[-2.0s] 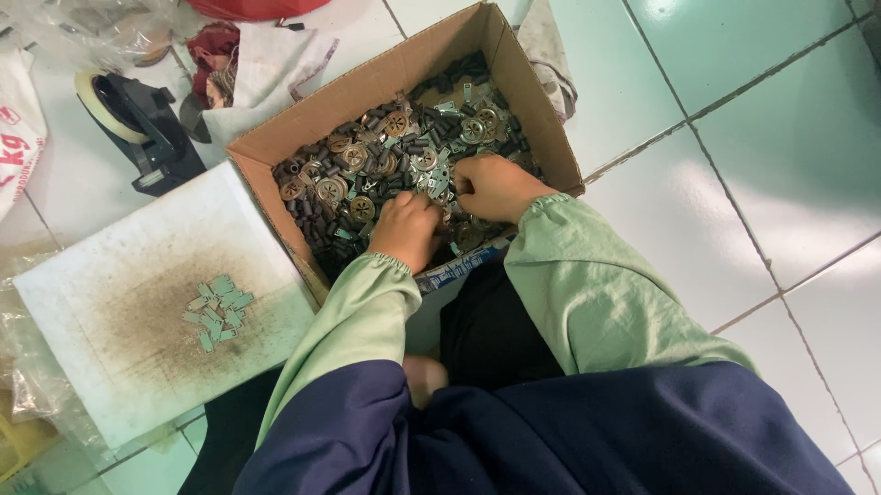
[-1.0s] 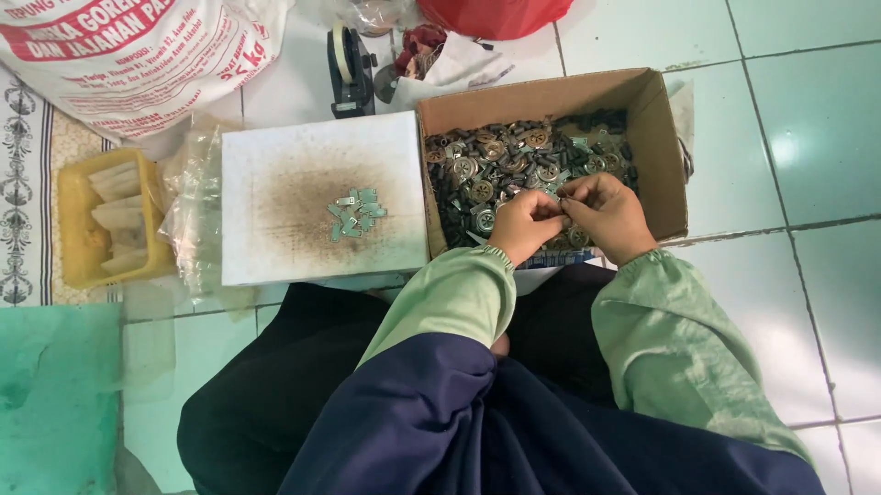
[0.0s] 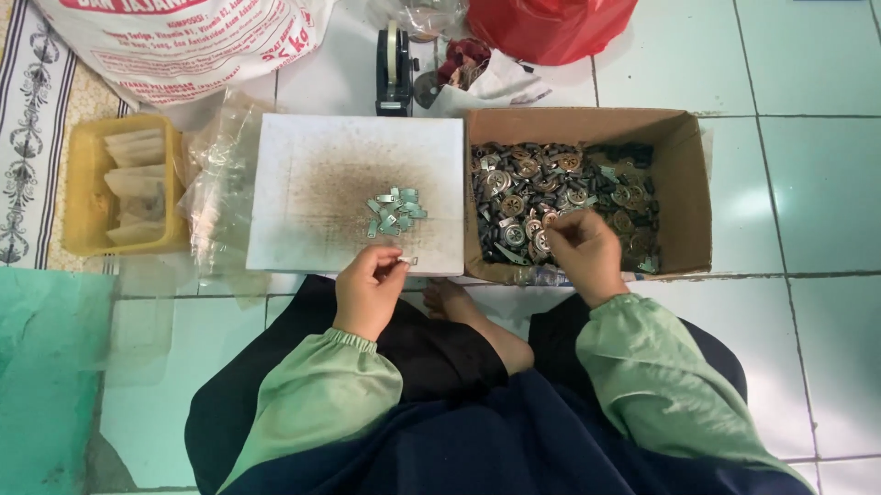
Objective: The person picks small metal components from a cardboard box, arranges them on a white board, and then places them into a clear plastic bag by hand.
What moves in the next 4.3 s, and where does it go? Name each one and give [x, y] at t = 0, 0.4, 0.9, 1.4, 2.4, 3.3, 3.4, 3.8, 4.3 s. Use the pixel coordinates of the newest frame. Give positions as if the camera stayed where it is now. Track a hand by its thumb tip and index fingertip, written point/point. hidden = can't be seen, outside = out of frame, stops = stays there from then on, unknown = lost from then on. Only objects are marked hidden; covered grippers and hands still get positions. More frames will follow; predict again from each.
small silver metal clip: [407, 260] [410, 236] [399, 229] hidden hidden hidden hidden hidden hidden
small silver metal clip: [548, 220] [432, 235] [421, 226] hidden hidden hidden hidden hidden hidden
left hand: [404, 266]/[399, 253] [405, 241]/[407, 233] [399, 233]/[396, 222] [515, 277]/[511, 276] [556, 246]/[553, 222] [561, 218]/[563, 200] [564, 213]/[560, 198] [549, 223]/[548, 221] [546, 220]/[543, 206]
right hand: [550, 235]/[557, 227] [437, 240]/[440, 232] [430, 232]/[427, 218] [558, 260]/[552, 244] [603, 208]/[589, 202] [597, 210]/[591, 207] [593, 210]/[587, 206] [581, 206]/[578, 200] [584, 214]/[590, 212]

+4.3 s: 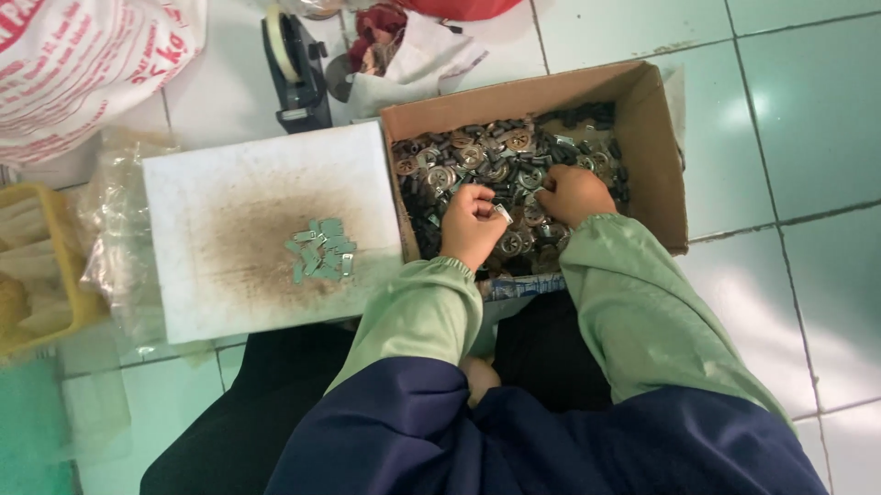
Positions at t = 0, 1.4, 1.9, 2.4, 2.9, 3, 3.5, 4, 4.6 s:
small silver metal clip: [501, 213] [281, 254] [293, 242] hidden hidden hidden hidden hidden hidden
left hand: [497, 214]/[493, 198] [278, 260]/[283, 249] [283, 253]/[285, 242] [274, 259]/[273, 253] [294, 275]/[295, 274] [291, 277]/[290, 276] [376, 348]/[380, 333] [368, 338]/[374, 314] [129, 298]/[110, 292]
right hand: [542, 195]/[549, 190] [321, 233]/[309, 226] [311, 235]/[299, 227] [368, 237]/[355, 232] [360, 243]/[347, 241] [361, 248]/[347, 245] [408, 286]/[397, 276] [392, 301]/[376, 289] [201, 372]/[203, 368]

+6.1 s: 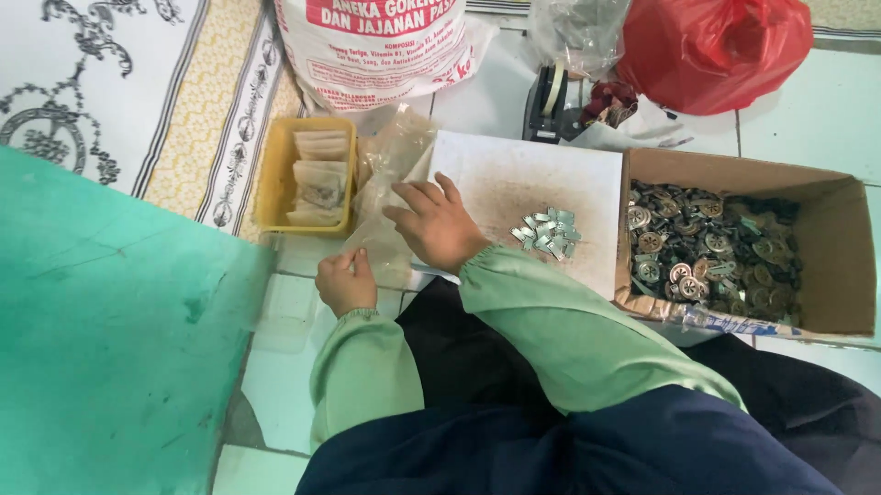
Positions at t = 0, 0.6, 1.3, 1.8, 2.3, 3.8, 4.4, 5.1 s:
clear plastic bag: [374, 250] [385, 263] [586, 395] [600, 371] [581, 347] [610, 345] [582, 324] [569, 314]
left hand: [359, 252]/[357, 255] [360, 260]/[363, 253] [567, 398]/[559, 387] [501, 344]/[514, 355] [505, 321]/[494, 306] [588, 327]/[616, 325] [578, 324]/[558, 328] [549, 298]/[540, 304]
right hand: [398, 224]/[389, 211] [611, 370]/[606, 368] [631, 357]/[599, 330] [704, 343]/[703, 328] [668, 356]/[694, 333] [618, 366]/[617, 360] [591, 357]/[594, 351] [583, 252]/[583, 229]

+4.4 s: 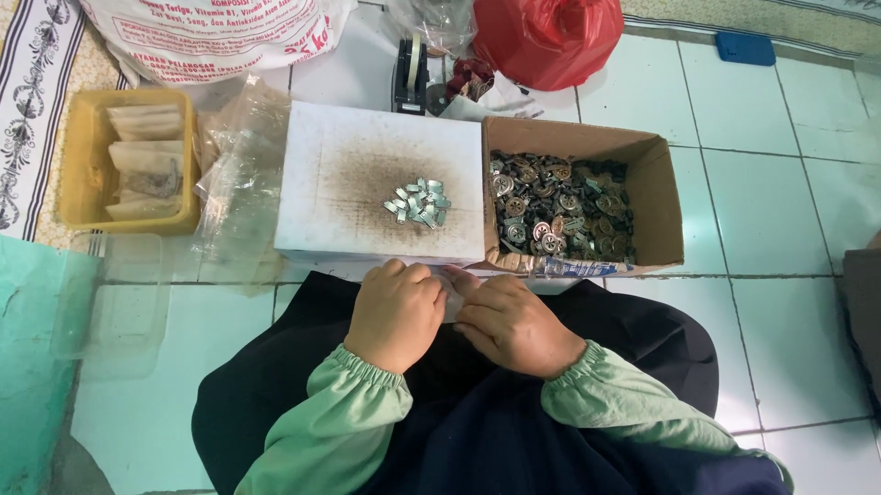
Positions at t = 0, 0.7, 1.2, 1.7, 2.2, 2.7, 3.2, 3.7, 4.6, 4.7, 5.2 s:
clear plastic bag: [450, 292] [441, 285] [438, 285] [436, 277] [437, 275] [428, 283] [429, 290] [434, 290] [419, 278] [420, 279] [431, 287]
small silver metal clip: hidden hidden [452, 220] [451, 218] [458, 227] [444, 238] hidden hidden hidden hidden hidden
small silver metal clip: hidden hidden hidden hidden hidden hidden hidden [432, 217] [408, 260] hidden hidden
left hand: [448, 293]/[431, 299] [421, 272]/[414, 280] [419, 271]/[419, 270] [409, 269]/[420, 263] [409, 271]/[422, 256] [398, 284]/[425, 264] [401, 282]/[416, 276] [416, 277]/[419, 275] [399, 273]/[414, 254] [400, 275]/[415, 255] [407, 282]/[426, 261]
right hand: [458, 321]/[462, 315] [455, 227]/[453, 205] [448, 230]/[453, 215] [455, 226]/[461, 214] [464, 224]/[455, 220] [451, 237]/[445, 227] [435, 223]/[442, 216] [433, 223]/[438, 211] [423, 263]/[411, 260] [408, 265]/[401, 259] [454, 202]/[448, 186]

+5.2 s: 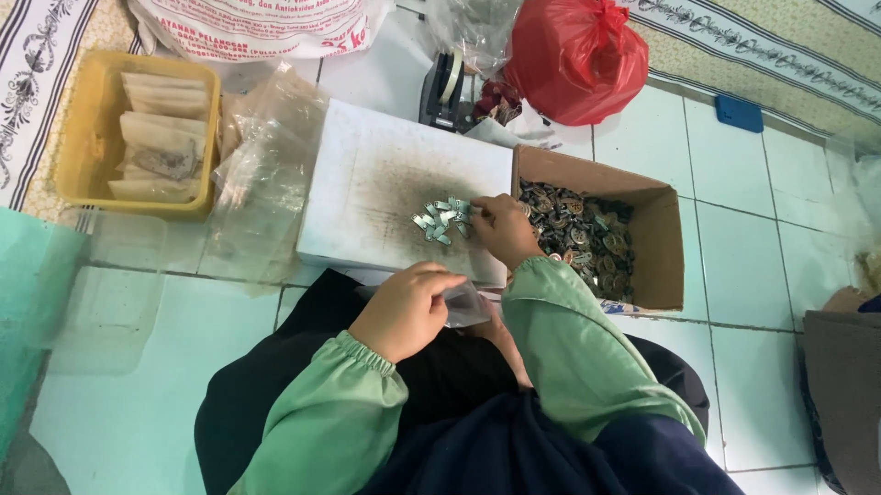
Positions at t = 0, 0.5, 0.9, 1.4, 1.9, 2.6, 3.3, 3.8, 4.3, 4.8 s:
small silver metal clip: hidden hidden [463, 210] [462, 211] [454, 277] hidden hidden hidden hidden hidden
small silver metal clip: hidden hidden hidden hidden hidden hidden [469, 229] [471, 225] [473, 234] [469, 273]
right hand: [477, 218]/[473, 201] [469, 212]/[469, 204] [471, 213]/[469, 203] [469, 218]/[471, 213] [463, 283]/[448, 269] [466, 235]/[468, 217] [483, 230]/[479, 223] [474, 238]/[472, 217] [479, 242]/[481, 234] [474, 277]/[469, 261]

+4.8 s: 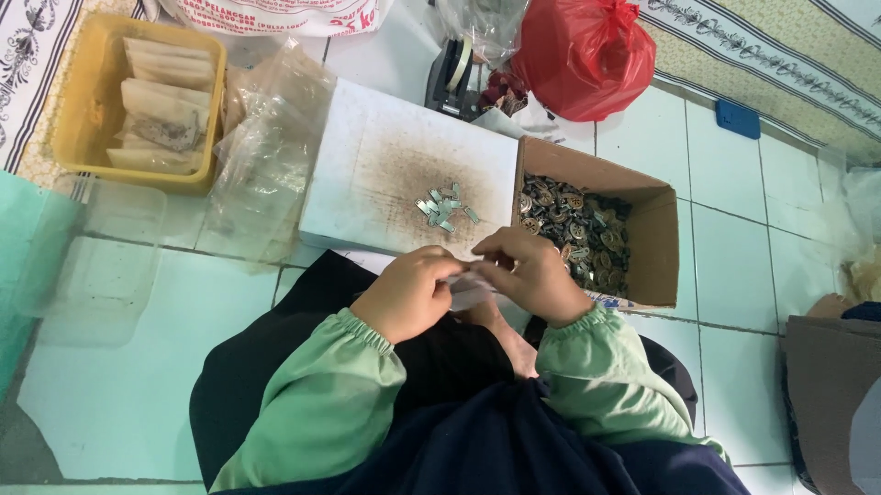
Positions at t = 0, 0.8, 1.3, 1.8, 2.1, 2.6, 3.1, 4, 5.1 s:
clear plastic bag: [467, 290] [457, 304] [457, 304] [451, 297] [449, 295] [459, 289] [459, 286] [462, 292] [452, 284]
small silver metal clip: hidden hidden [436, 222] [463, 222] [448, 272] hidden hidden hidden hidden
small silver metal clip: hidden hidden hidden hidden hidden hidden hidden [450, 205] [468, 230]
right hand: [476, 264]/[471, 248] [471, 220]/[468, 213] [446, 231]/[439, 215] [469, 229]/[468, 216] [451, 278]/[449, 269] [453, 213]/[452, 203] [446, 213]/[448, 197] [459, 214]/[456, 200] [474, 223]/[468, 222]

